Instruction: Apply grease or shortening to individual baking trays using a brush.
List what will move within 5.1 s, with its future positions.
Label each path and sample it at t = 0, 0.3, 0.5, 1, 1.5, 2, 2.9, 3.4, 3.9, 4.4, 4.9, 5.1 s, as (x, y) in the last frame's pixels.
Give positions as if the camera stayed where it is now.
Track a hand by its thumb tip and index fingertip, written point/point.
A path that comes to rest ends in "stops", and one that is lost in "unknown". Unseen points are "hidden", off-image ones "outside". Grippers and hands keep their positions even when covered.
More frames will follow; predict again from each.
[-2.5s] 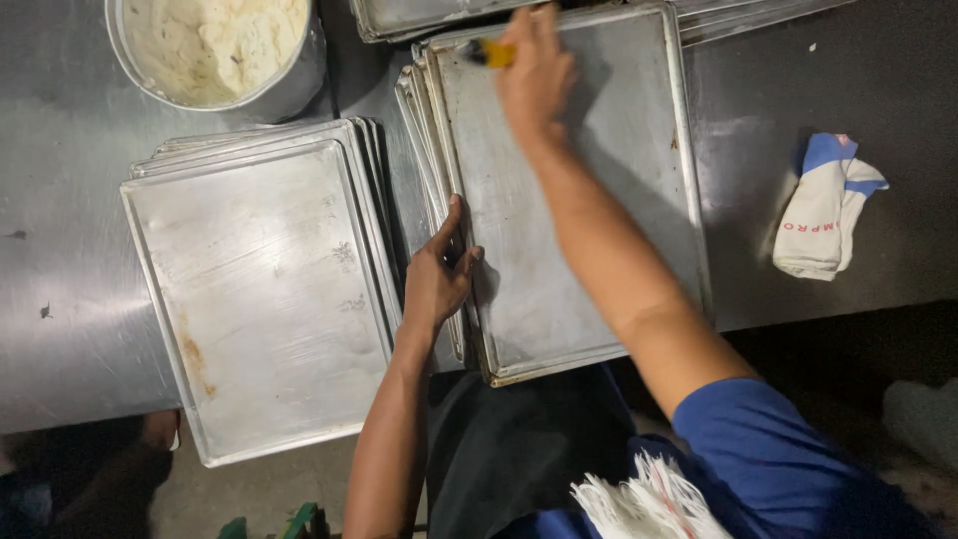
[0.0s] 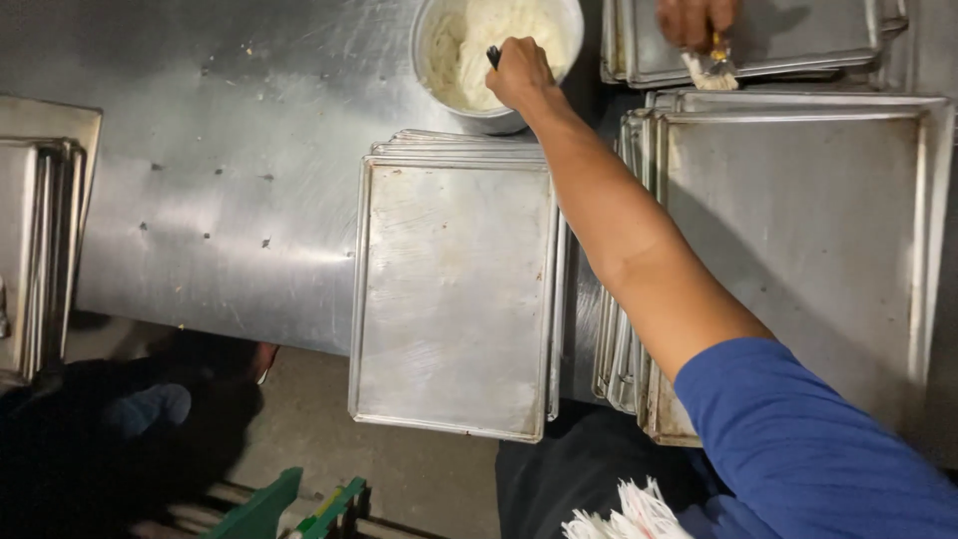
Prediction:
yellow-handled pastry brush: (506, 70) (512, 50) (669, 145) outside (800, 488) (848, 433) (757, 324) (927, 269) (741, 263) (948, 180) (712, 191) (780, 178)
right hand: (489, 66)/(505, 61) (494, 51)/(510, 34) (692, 127)/(674, 132) outside (804, 472)/(802, 474) (849, 406)/(842, 414) (749, 304)/(750, 316) (921, 257)/(936, 262) (731, 245)/(732, 253) (931, 173)/outside (707, 172)/(713, 181) (774, 163)/(769, 170)

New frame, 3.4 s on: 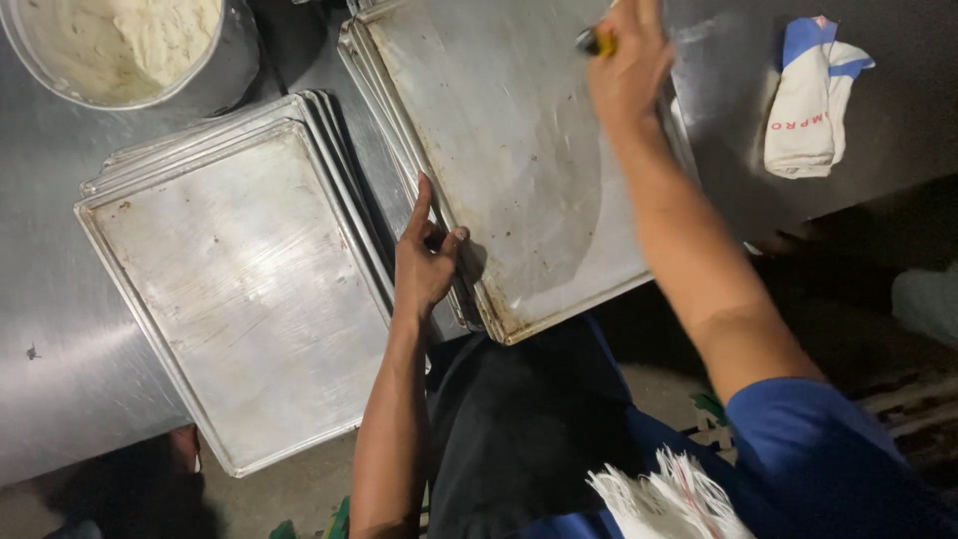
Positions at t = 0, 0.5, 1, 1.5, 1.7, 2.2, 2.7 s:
yellow-handled pastry brush: (611, 42) (452, 117) outside (389, 57) (458, 12) outside (702, 109)
metal baking tray with browned corners: (527, 150) (527, 150) (527, 150) (527, 150) (527, 150) (527, 150) (418, 218)
left hand: (463, 235)/(418, 175) (449, 221)/(414, 179) (445, 222)/(409, 173) (446, 225)/(409, 175) (442, 226)/(399, 177) (438, 227)/(403, 187) (311, 298)/(301, 289)
right hand: (604, 33)/(610, 31) (434, 104)/(439, 111) outside (371, 39)/(381, 46) outside/(445, 8) outside (700, 77)/(698, 80)

